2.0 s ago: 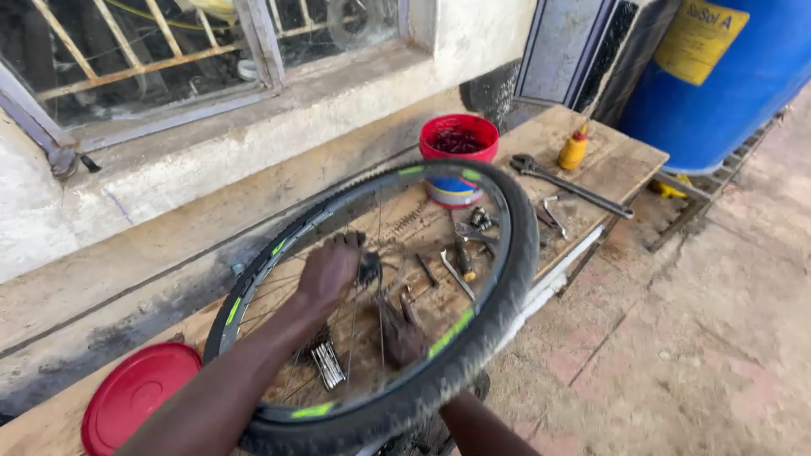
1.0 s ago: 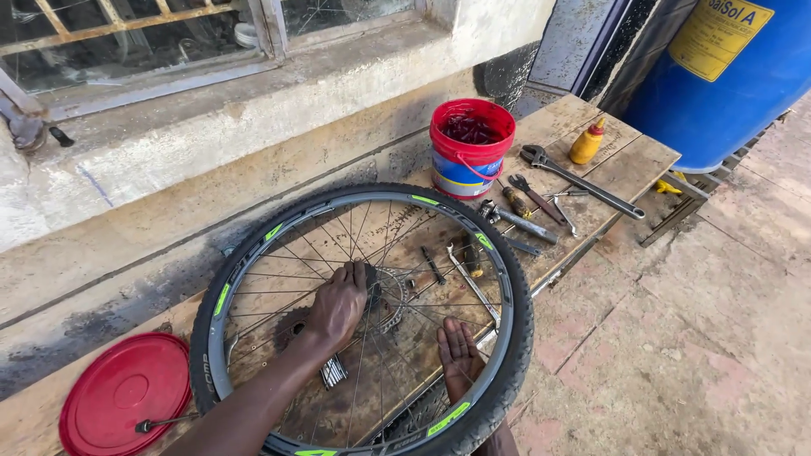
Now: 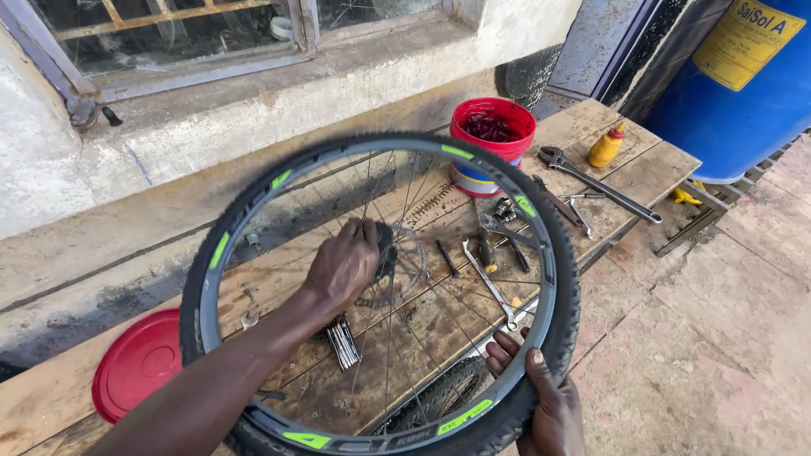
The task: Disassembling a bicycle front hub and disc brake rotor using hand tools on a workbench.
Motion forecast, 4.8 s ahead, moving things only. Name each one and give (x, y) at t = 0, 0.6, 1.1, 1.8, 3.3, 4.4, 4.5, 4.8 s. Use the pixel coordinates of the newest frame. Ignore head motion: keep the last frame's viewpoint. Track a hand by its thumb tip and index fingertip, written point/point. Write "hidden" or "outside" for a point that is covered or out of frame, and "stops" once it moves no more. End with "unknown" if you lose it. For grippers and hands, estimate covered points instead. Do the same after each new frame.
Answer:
bicycle wheel with disc rotor: (379, 298) (379, 323) (335, 222) (284, 199) (248, 136) (230, 152) (221, 155) (199, 153)
blue-handled cone wrench: hidden hidden hidden (257, 276) (254, 249) (234, 249) (226, 248) (216, 244)
flat dark steel cone wrench: (507, 232) (507, 232) (507, 232) (507, 232) (526, 210) (332, 183) (316, 182) (272, 161)
left hand: (376, 246)/(367, 220) (370, 267)/(365, 246) (355, 208)/(347, 210) (331, 176)/(323, 199) (307, 159)/(300, 192) (281, 162)/(287, 187) (270, 160)/(281, 190) (252, 152)/(261, 184)
right hand: (533, 349)/(520, 332) (522, 351)/(481, 352) (457, 317)/(449, 324) (448, 295)/(451, 293) (510, 226)/(511, 219) (346, 191)/(341, 210) (339, 183)/(333, 205) (313, 174)/(317, 197)

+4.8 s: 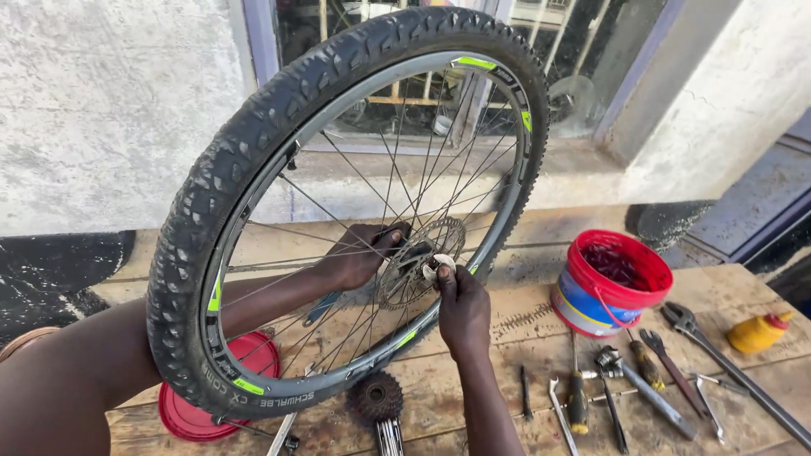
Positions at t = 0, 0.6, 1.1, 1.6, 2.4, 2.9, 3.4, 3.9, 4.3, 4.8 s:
bicycle wheel with disc rotor: (351, 215) (345, 210) (339, 209) (336, 209) (334, 208) (339, 211) (333, 208) (345, 212) (334, 214) (362, 214)
flat dark steel cone wrench: (445, 272) (450, 264) (461, 269) (453, 268) (454, 256) (459, 266) (474, 263) (490, 220) (474, 319) (477, 398)
right hand: (442, 267)/(434, 288) (442, 266)/(440, 278) (445, 277)/(440, 273) (439, 273)/(435, 274) (429, 270)/(434, 287) (435, 275)/(446, 286) (436, 268)/(436, 286) (451, 258)/(444, 267) (456, 337)/(459, 349) (466, 384)/(478, 375)

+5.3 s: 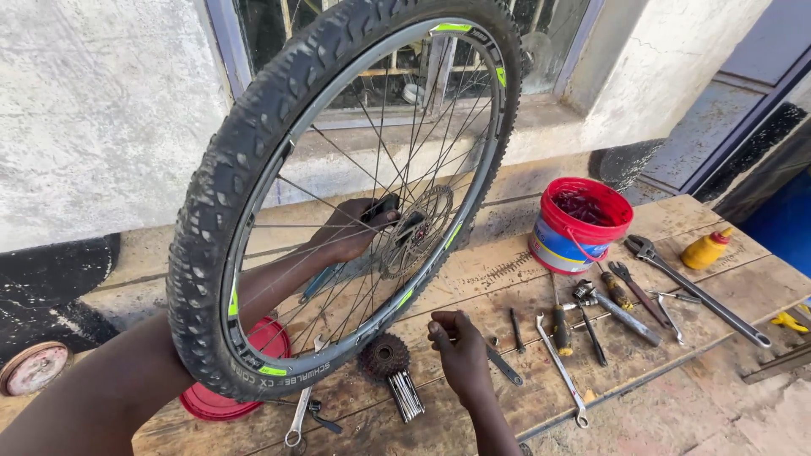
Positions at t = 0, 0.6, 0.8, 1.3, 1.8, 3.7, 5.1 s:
bicycle wheel with disc rotor: (346, 194) (390, 217) (427, 248) (435, 236) (438, 297) (460, 369) (469, 382)
blue-handled cone wrench: (327, 275) hidden hidden hidden (462, 405) (454, 415) (454, 415)
left hand: (400, 211)/(372, 229) (418, 220)/(413, 226) (434, 244)/(429, 239) (482, 203)/(466, 213) (484, 230)/(485, 253) outside/(306, 454) (320, 353)/(321, 365)
right hand: (433, 327)/(432, 320) (434, 280)/(452, 257) (471, 290)/(472, 275) (485, 242)/(534, 184) (449, 338)/(552, 274) (438, 366)/(495, 311) (657, 429)/(623, 442)

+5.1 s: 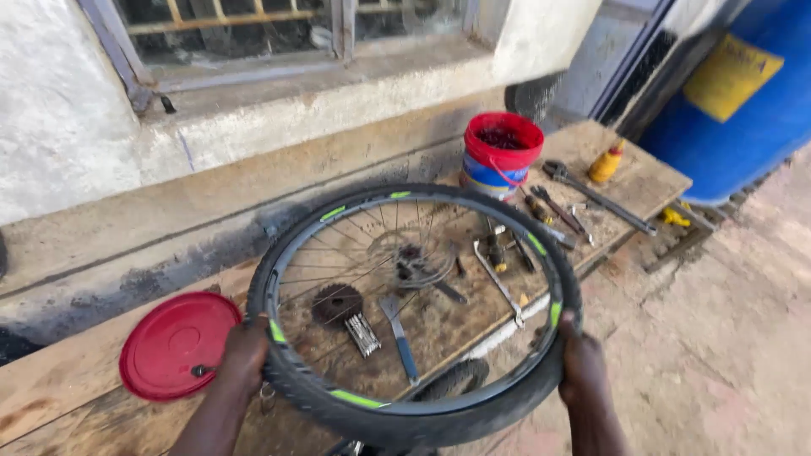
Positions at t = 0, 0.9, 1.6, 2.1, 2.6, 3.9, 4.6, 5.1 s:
bicycle wheel with disc rotor: (413, 314) (404, 325) (391, 318) (387, 308) (397, 310) stops
small silver wrench: (590, 212) (590, 212) (590, 212) (590, 212) (592, 211) (411, 272) (401, 266) (414, 269)
left hand: (265, 317)/(270, 330) (269, 317)/(272, 331) (310, 345)/(273, 319) (411, 363)/(375, 319) (458, 300)/(429, 261) (419, 282)/(400, 251) (405, 308)/(398, 256) (405, 303)/(397, 249)
right hand: (568, 316)/(545, 333) (562, 330)/(536, 346) (545, 358)/(521, 370) (579, 362)/(556, 368) (602, 224)/(598, 213) (422, 277)/(417, 274) (422, 285)/(420, 280) (422, 281)/(435, 276)

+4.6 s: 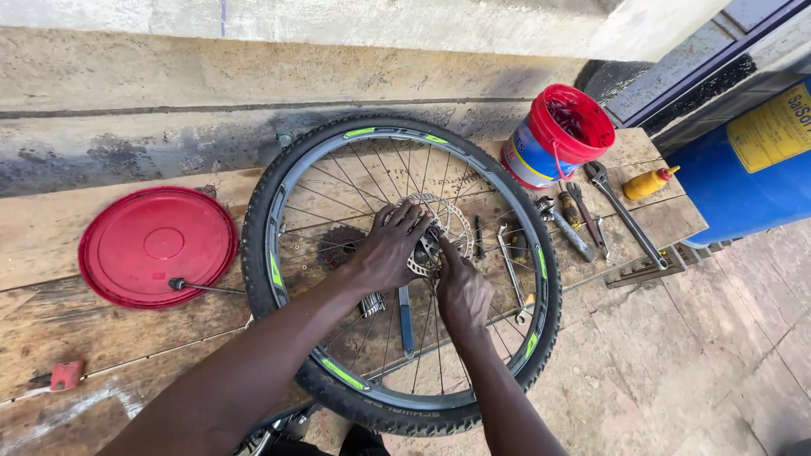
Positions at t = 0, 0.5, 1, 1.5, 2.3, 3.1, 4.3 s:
small silver wrench: (438, 238) (449, 243) (444, 238) (442, 243) (439, 235) (462, 241) hidden
left hand: (418, 276)/(427, 219) (419, 271)/(429, 211) (409, 269)/(429, 215) (395, 259)/(426, 214) (396, 249)/(433, 215) (440, 261)/(441, 216) (454, 234)/(434, 191)
right hand: (443, 257)/(439, 250) (442, 252)/(455, 249) (445, 246)/(449, 242) (445, 251)/(447, 240) (430, 249)/(442, 228) (460, 250)/(461, 251) (583, 209)/(584, 210)

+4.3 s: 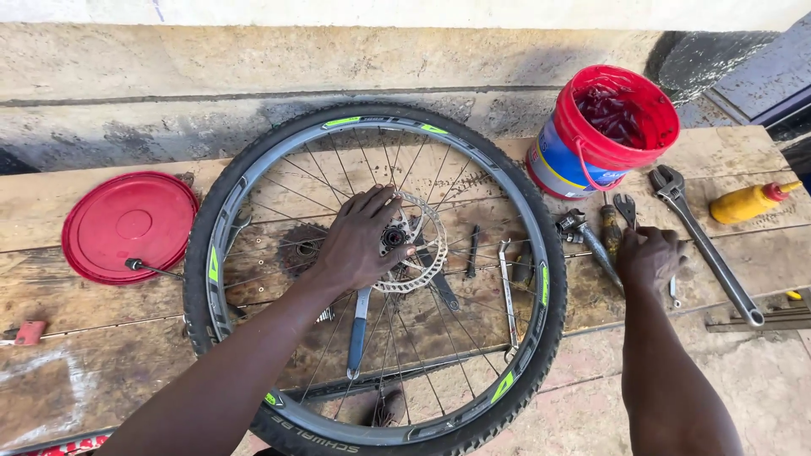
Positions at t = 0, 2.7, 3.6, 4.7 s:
bicycle wheel with disc rotor: (375, 281) (380, 285) (362, 263) (336, 265)
left hand: (414, 249)/(400, 196) (456, 445)/(414, 427) (383, 310)/(356, 218) (333, 281)/(313, 209)
right hand: (631, 232)/(635, 233) outside/(486, 438) (571, 398)/(542, 399) (524, 356)/(512, 362)

